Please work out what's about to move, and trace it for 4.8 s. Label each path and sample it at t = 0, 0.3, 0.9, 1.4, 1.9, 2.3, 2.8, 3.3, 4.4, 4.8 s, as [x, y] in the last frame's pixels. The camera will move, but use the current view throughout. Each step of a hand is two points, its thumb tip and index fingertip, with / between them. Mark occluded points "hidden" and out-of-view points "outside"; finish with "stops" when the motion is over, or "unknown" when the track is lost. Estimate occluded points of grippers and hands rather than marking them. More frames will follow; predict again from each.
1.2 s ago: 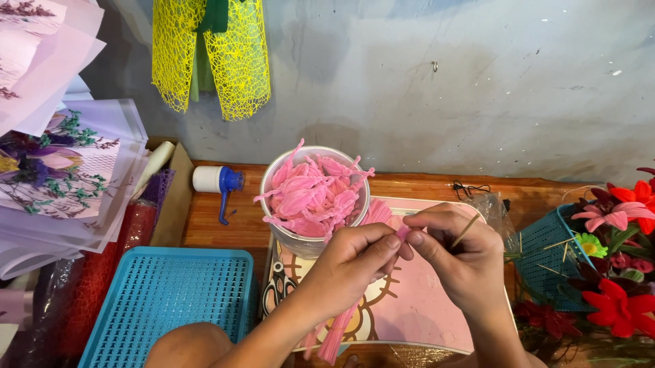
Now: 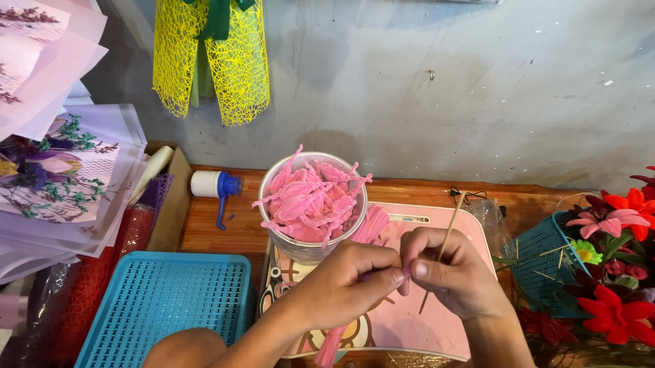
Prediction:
small bunch of pink pipe cleaners: [405, 272] [402, 273] [323, 249] [276, 235] [256, 228] [368, 243] [387, 241] [384, 240] [370, 277] [358, 293]
thin wooden skewer: [441, 252] [433, 254] [350, 262] [337, 265] [347, 262] [405, 256] [419, 248] [433, 246] [423, 243] [416, 259]
left hand: [405, 272]/[403, 294] [407, 278]/[401, 296] [304, 182]/[311, 192] [195, 154]/[199, 157] [125, 145]/[137, 148] [373, 230]/[360, 251] [376, 238]/[377, 246] [372, 237]/[375, 241] [385, 241]/[369, 266] [383, 250]/[359, 270]
right hand: [412, 265]/[409, 272] [406, 272]/[410, 268] [322, 263]/[324, 280] [319, 272]/[321, 300] [327, 265]/[345, 299] [382, 236]/[395, 272] [403, 222]/[395, 268] [398, 243]/[397, 241] [389, 245]/[389, 239] [405, 253]/[389, 248]

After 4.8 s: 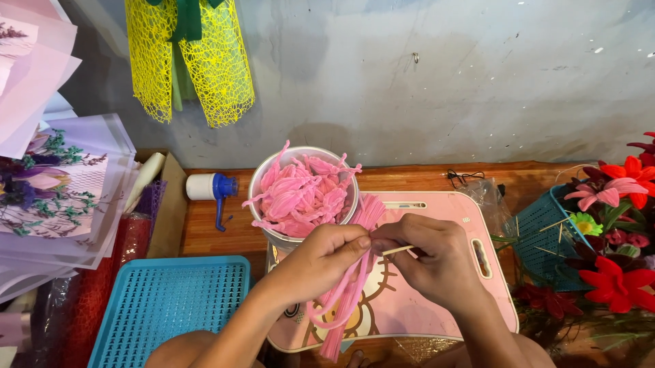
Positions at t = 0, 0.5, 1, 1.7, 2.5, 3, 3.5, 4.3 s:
small bunch of pink pipe cleaners: [348, 286] [356, 291] [348, 251] [343, 227] [329, 237] [381, 252] [322, 230] [348, 264]
thin wooden skewer: [403, 248] [414, 249] [391, 206] [392, 218] [394, 233] [390, 249] [391, 238] [397, 261]
left hand: [371, 242]/[347, 263] [368, 247]/[391, 259] [350, 210]/[359, 217] [298, 199]/[309, 213] [289, 187]/[309, 203] [373, 254]/[376, 254] [333, 231]/[346, 229] [372, 266]/[371, 274]
right hand: [393, 243]/[375, 239] [402, 245]/[380, 245] [395, 215]/[387, 220] [379, 229]/[379, 223] [389, 235]/[389, 237] [406, 246]/[385, 242] [398, 242]/[384, 229] [379, 261]/[394, 282]

